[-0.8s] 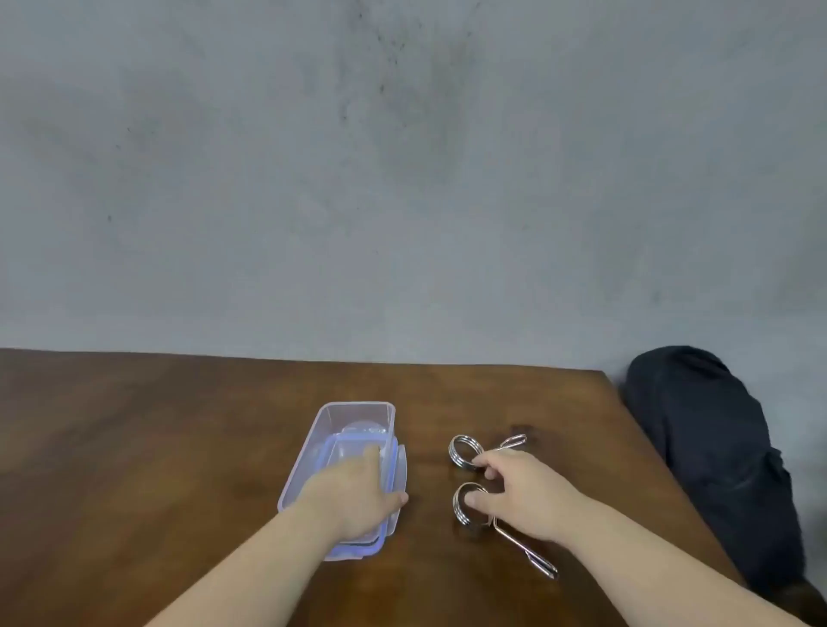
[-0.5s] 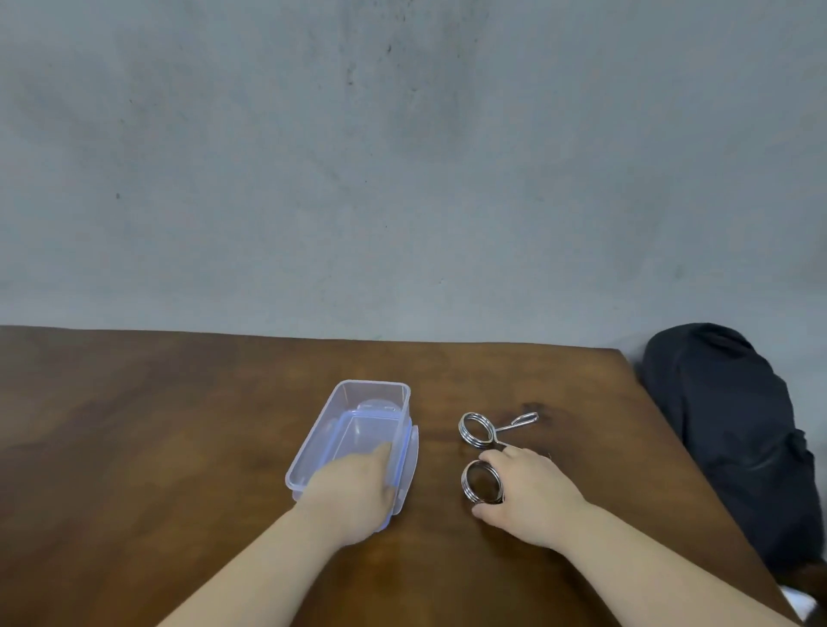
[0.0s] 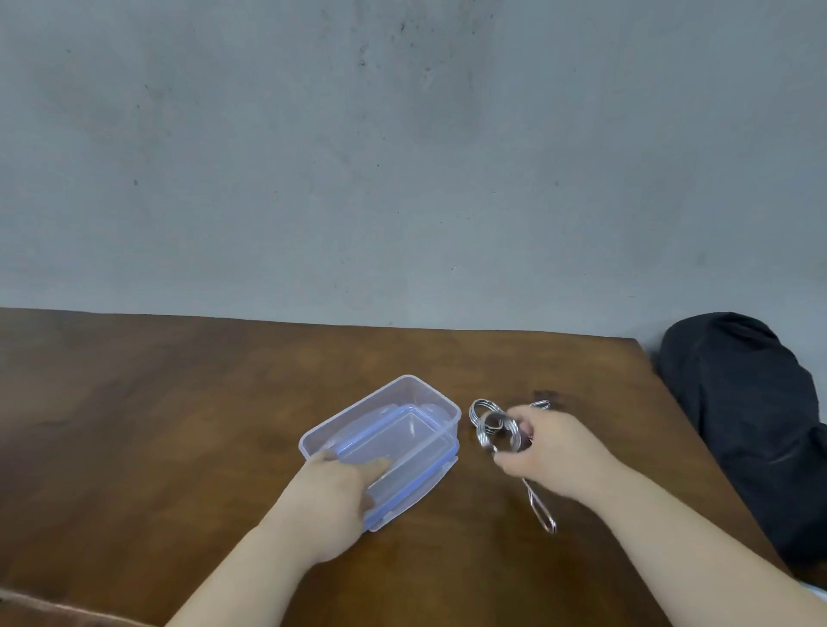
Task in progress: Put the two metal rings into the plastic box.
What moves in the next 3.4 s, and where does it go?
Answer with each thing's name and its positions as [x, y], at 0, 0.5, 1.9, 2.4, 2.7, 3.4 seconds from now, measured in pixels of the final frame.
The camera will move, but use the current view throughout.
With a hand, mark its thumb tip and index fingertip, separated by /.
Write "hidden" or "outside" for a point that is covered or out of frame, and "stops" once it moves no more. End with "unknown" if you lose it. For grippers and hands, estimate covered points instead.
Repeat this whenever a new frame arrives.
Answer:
clear plastic box: [382, 446] [401, 468] [455, 458] [454, 458] [454, 458] [480, 457]
clear lid with blue rim: [394, 465] [405, 488] [443, 458] stops
metal spring ring with handles: [508, 442] [444, 410] [419, 454] stops
metal spring ring with handles: [491, 414] [491, 414] [491, 414] [500, 420] [549, 424] [464, 443]
left hand: [355, 488]/[392, 446] [382, 506]/[382, 437] [409, 518]/[417, 432] unknown
right hand: [497, 461]/[496, 437] [441, 422]/[445, 400] [516, 400]/[495, 381] [510, 440]/[499, 417] [554, 445]/[541, 423] [475, 463]/[456, 431]

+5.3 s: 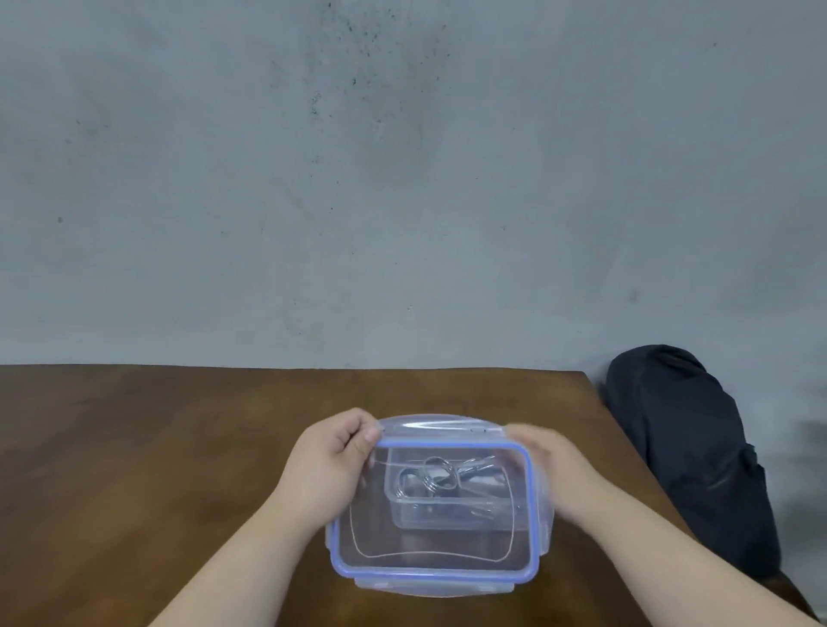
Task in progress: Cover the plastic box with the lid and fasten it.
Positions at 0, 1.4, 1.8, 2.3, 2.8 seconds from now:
clear lid with blue rim: [437, 507] [461, 458] stops
left hand: [367, 429]/[368, 455] [396, 432]/[400, 430] [402, 438]/[412, 415] [435, 525]/[447, 425] [445, 527]/[437, 420]
right hand: [499, 444]/[490, 469] [503, 419]/[504, 426] [506, 431]/[490, 416] [499, 525]/[469, 421] [490, 531]/[467, 423]

